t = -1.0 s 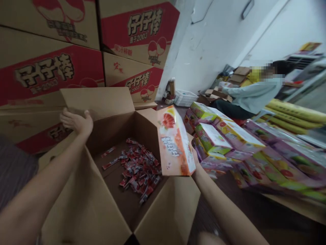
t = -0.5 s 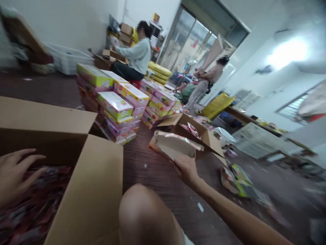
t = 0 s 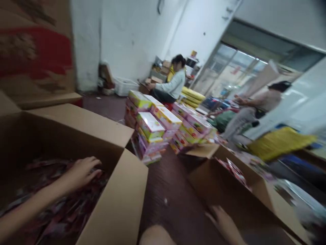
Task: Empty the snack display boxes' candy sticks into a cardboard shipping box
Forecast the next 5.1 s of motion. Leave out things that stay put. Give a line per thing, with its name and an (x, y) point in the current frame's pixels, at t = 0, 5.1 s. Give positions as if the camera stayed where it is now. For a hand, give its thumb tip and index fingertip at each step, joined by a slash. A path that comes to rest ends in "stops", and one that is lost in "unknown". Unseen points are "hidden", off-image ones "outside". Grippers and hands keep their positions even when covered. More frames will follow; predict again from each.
purple and yellow snack display box: (150, 142) (146, 133)
left hand: (99, 170)/(101, 168) (57, 195)/(54, 184)
right hand: (208, 208)/(210, 206) (141, 136)/(153, 130)

